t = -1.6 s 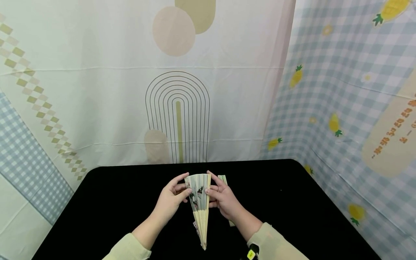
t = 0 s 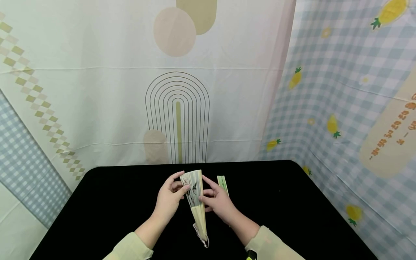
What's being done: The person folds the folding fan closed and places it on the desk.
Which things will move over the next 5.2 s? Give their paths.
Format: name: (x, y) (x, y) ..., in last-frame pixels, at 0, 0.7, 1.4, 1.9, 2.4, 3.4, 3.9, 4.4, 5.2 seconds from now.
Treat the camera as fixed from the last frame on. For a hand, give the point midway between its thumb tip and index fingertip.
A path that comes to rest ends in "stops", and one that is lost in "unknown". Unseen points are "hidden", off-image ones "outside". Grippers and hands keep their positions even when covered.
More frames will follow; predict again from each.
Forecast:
folding fan with dark floral print: (197, 204) (196, 204) (197, 205) (197, 205) (196, 205) (194, 202) (190, 196) (190, 196) (189, 199)
left hand: (189, 178) (189, 179) (189, 179) (190, 180) (190, 179) (187, 176) (181, 171) (182, 172) (183, 177)
right hand: (202, 185) (200, 188) (200, 188) (200, 188) (198, 188) (197, 192) (196, 200) stops

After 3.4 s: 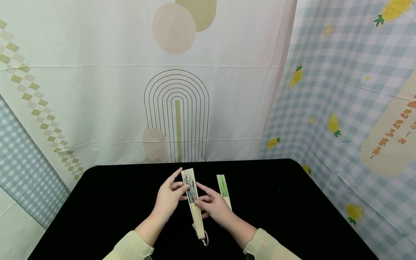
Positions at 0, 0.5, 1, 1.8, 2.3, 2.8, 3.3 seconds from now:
left hand: (186, 176) (181, 170) (182, 172) (182, 176) (181, 181) (182, 186) (181, 186)
right hand: (197, 191) (195, 200) (195, 200) (193, 202) (191, 204) stops

